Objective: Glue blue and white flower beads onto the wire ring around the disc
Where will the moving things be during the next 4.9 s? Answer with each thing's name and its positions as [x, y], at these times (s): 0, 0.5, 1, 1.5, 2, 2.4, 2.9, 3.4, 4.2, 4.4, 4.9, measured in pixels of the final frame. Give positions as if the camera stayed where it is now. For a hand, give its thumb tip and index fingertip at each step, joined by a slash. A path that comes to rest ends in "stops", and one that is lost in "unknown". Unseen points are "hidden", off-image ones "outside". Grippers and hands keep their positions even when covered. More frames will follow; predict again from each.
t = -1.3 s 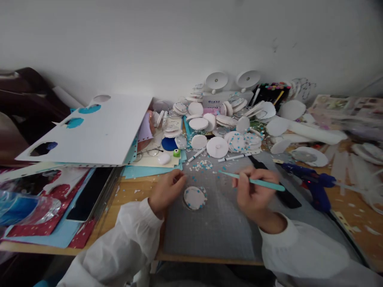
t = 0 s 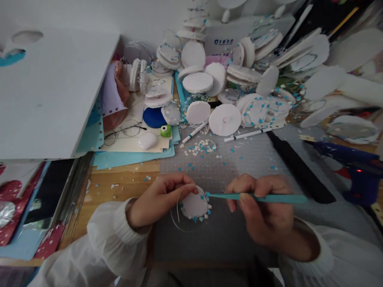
teal tweezers: [257, 198] [249, 193] [245, 191] [248, 200] [253, 212] [257, 216] [256, 225] [257, 226] [258, 229] [257, 213] [244, 193]
left hand: [201, 186]/[198, 196] [201, 185]/[196, 196] [200, 188]/[196, 197] [199, 189]/[198, 197] [201, 192]/[197, 199] [203, 200]/[198, 200] [203, 194]/[198, 199] [202, 192]/[197, 197] [205, 198]/[194, 203] [205, 198]/[194, 204] [204, 202]/[188, 202]
right hand: [243, 193]/[259, 199] [234, 191]/[246, 195] [232, 190]/[243, 194] [229, 200]/[244, 209] [231, 207]/[251, 222] [234, 209]/[256, 228] [235, 216]/[252, 237] [236, 216]/[252, 236] [235, 220]/[251, 240] [242, 214]/[255, 223] [244, 191]/[253, 195]

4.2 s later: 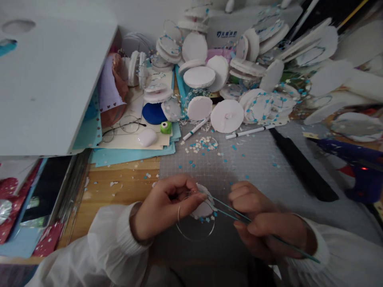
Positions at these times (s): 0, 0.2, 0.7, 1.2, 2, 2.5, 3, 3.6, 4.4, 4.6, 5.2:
teal tweezers: [262, 228] [262, 212] [248, 191] [237, 172] [236, 204] [240, 210] [253, 171] [258, 163] [260, 171] [261, 174] [246, 204]
white disc with beaded wire ring: [202, 203] [202, 203] [203, 200] [205, 201] [200, 196] [198, 202] [203, 204] [202, 204] [207, 198] [207, 193] [208, 197]
left hand: [207, 196]/[196, 201] [207, 196]/[195, 202] [206, 200]/[190, 201] [204, 202]/[188, 203] [201, 195]/[175, 203] [200, 188]/[177, 199] [201, 193]/[194, 201] [201, 187]/[201, 185] [204, 184]/[195, 197] [200, 184]/[197, 189] [197, 211]/[203, 210]
right hand: [238, 219]/[255, 239] [246, 213]/[260, 223] [248, 190]/[257, 193] [238, 164]/[246, 170] [229, 196]/[215, 197] [232, 202]/[211, 200] [252, 164]/[253, 168] [258, 162]/[254, 163] [253, 170]/[252, 174] [258, 176]/[256, 181] [243, 209]/[239, 217]

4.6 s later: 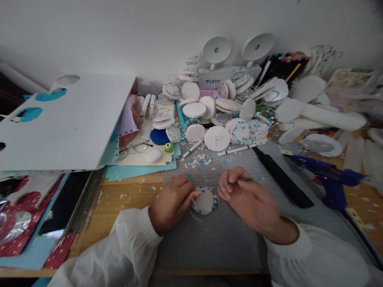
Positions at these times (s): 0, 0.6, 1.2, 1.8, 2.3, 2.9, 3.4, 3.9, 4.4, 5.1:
teal tweezers: [239, 180] [229, 202] [231, 212] [271, 168] [258, 161] [247, 164] [244, 163] [237, 167] [240, 169] [250, 177]
white disc with beaded wire ring: [204, 201] [203, 200] [203, 200] [203, 200] [203, 200] [205, 199] [203, 207] [202, 211] stops
left hand: [198, 192]/[196, 198] [195, 209]/[198, 206] [192, 210]/[198, 208] [167, 176]/[169, 176] [179, 181]/[181, 182] [194, 195]/[194, 196] [196, 194]/[195, 201] [193, 191]/[195, 194] [187, 184]/[190, 189] [190, 182]/[190, 186]
right hand: [238, 182]/[236, 185] [228, 206]/[224, 211] [233, 219]/[225, 227] [265, 171]/[264, 173] [256, 158]/[254, 157] [232, 165]/[234, 161] [235, 164]/[234, 164] [229, 167]/[228, 167] [230, 169]/[230, 170] [233, 178]/[233, 177]

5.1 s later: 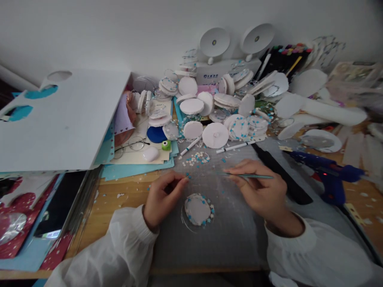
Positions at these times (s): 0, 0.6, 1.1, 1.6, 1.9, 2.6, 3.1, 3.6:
teal tweezers: [248, 175] [240, 169] [242, 167] [245, 169] [241, 191] [235, 189] [234, 190] [233, 180]
small blue flower bead: hidden hidden hidden [220, 171] [203, 185] [199, 190] [198, 193] [200, 188]
left hand: [187, 181]/[187, 185] [192, 188]/[194, 191] [188, 184]/[191, 188] [189, 184]/[191, 187] [198, 193]/[199, 190] [195, 194]/[199, 196] stops
right hand: [231, 176]/[231, 176] [230, 170]/[231, 171] [232, 169]/[232, 170] [233, 170]/[234, 173] [228, 191]/[229, 191] [227, 190]/[228, 190] [225, 190]/[226, 191] [230, 182]/[230, 182]

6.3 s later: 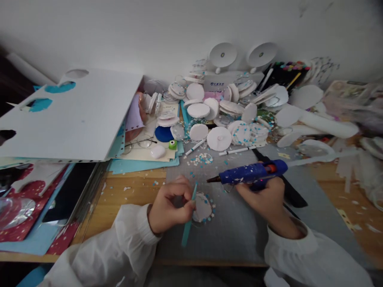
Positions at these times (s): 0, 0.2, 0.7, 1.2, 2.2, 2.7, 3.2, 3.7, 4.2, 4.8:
blue hot glue gun: [254, 174] [251, 180] [249, 180] [249, 180] [288, 172] [326, 179] [320, 177] stops
teal tweezers: [190, 215] [191, 218] [192, 215] [192, 215] [192, 220] [193, 218] [189, 213] [187, 211] [241, 164] [230, 174]
small blue flower bead: [196, 183] [198, 190] [201, 189] [201, 189] [199, 192] [195, 184] [186, 173] [182, 173] [214, 170] [206, 188]
left hand: [199, 201]/[184, 209] [198, 206]/[187, 211] [198, 206]/[188, 211] [197, 207]/[188, 211] [198, 208]/[186, 212] [200, 201]/[188, 213] [189, 189]/[192, 202] [185, 188]/[177, 201] [190, 179]/[192, 187] [202, 193]/[199, 198]
right hand: [240, 179]/[248, 188] [235, 183]/[241, 182] [233, 184]/[239, 180] [234, 183]/[239, 181] [261, 171]/[274, 172] [309, 185]/[321, 191] [276, 219]/[270, 208] [191, 215]/[180, 203] [234, 165]/[235, 163] [224, 176]/[225, 175]

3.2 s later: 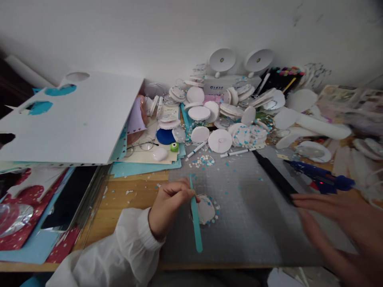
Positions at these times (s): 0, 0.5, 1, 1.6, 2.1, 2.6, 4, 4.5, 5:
teal tweezers: [195, 215] [194, 213] [245, 166] [234, 176] [229, 180] [229, 180] [222, 181] [222, 180] [247, 164]
small blue flower bead: [191, 175] [187, 175] [218, 172] [211, 190] [209, 192] [209, 192] [209, 196] [209, 195] hidden
left hand: [194, 191]/[198, 204] [191, 190]/[183, 203] [195, 181]/[197, 189] [207, 195]/[204, 200] [205, 196]/[204, 200] [205, 195]/[204, 200] [206, 197]/[207, 201] [206, 196]/[207, 201] [204, 193]/[206, 197]
right hand: [282, 219]/[275, 208] [199, 216]/[187, 205] [237, 167]/[239, 165] [229, 178]/[229, 177] [224, 183]/[224, 182] [223, 183]/[224, 182] [219, 181]/[220, 180] [219, 179]/[221, 180] [233, 164]/[235, 163]

